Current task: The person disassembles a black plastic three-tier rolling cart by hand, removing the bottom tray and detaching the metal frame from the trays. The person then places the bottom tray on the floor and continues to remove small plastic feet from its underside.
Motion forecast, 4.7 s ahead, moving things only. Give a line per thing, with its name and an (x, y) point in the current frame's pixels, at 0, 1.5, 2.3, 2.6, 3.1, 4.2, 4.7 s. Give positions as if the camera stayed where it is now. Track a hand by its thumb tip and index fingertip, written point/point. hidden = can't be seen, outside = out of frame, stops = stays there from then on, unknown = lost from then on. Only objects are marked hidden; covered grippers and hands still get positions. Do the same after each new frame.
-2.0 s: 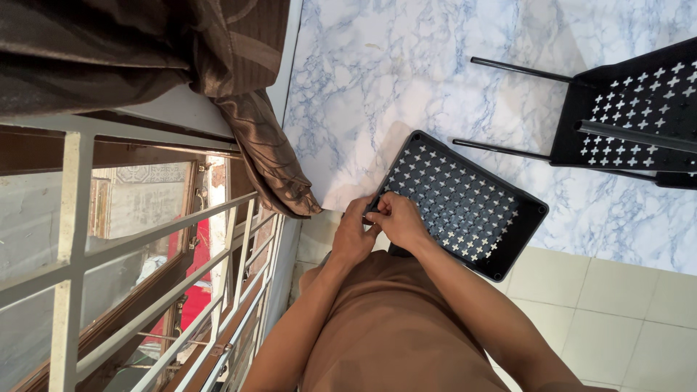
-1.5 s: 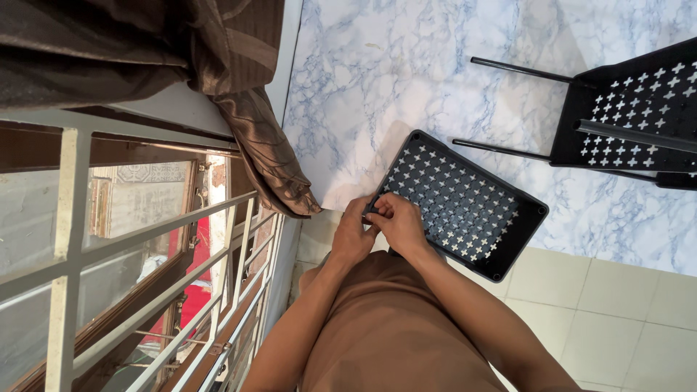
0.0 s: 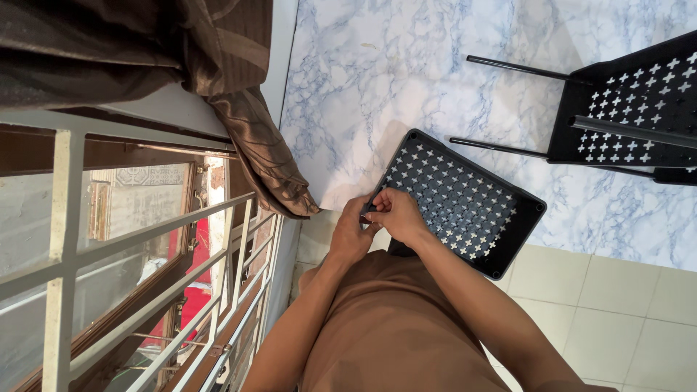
black perforated plastic tray: (453, 204) (453, 205) (453, 205) (454, 206) (451, 205) (413, 183) (413, 181)
left hand: (382, 225)/(372, 196) (382, 224)/(371, 195) (383, 226)/(372, 198) (384, 225)/(374, 197) (380, 220)/(369, 197) (377, 216)/(352, 196) (373, 206)/(340, 181)
right hand: (369, 217)/(375, 207) (368, 218)/(373, 210) (368, 220)/(375, 213) (370, 219)/(375, 213) (384, 212)/(388, 206) (433, 207)/(428, 197) (428, 210)/(429, 202)

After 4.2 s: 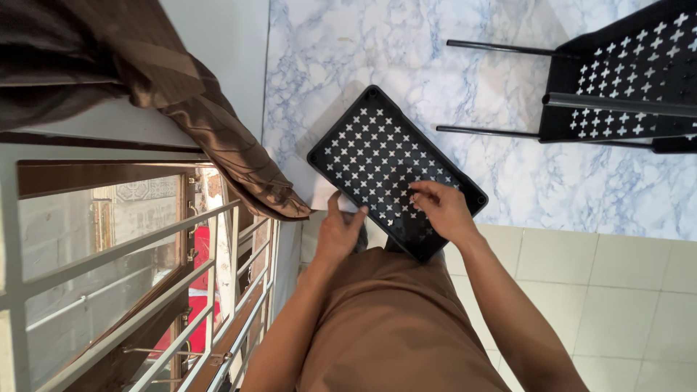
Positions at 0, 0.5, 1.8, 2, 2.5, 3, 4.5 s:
black perforated plastic tray: (396, 174) (396, 172) (385, 140) stops
left hand: (362, 211)/(337, 193) (357, 202)/(322, 179) (367, 206)/(346, 170) stops
right hand: (419, 197)/(413, 187) (414, 201)/(415, 192) (384, 213)/(381, 206) (382, 216)/(377, 212) (393, 215)/(390, 208) (390, 219)/(386, 212) (387, 214)/(381, 211)

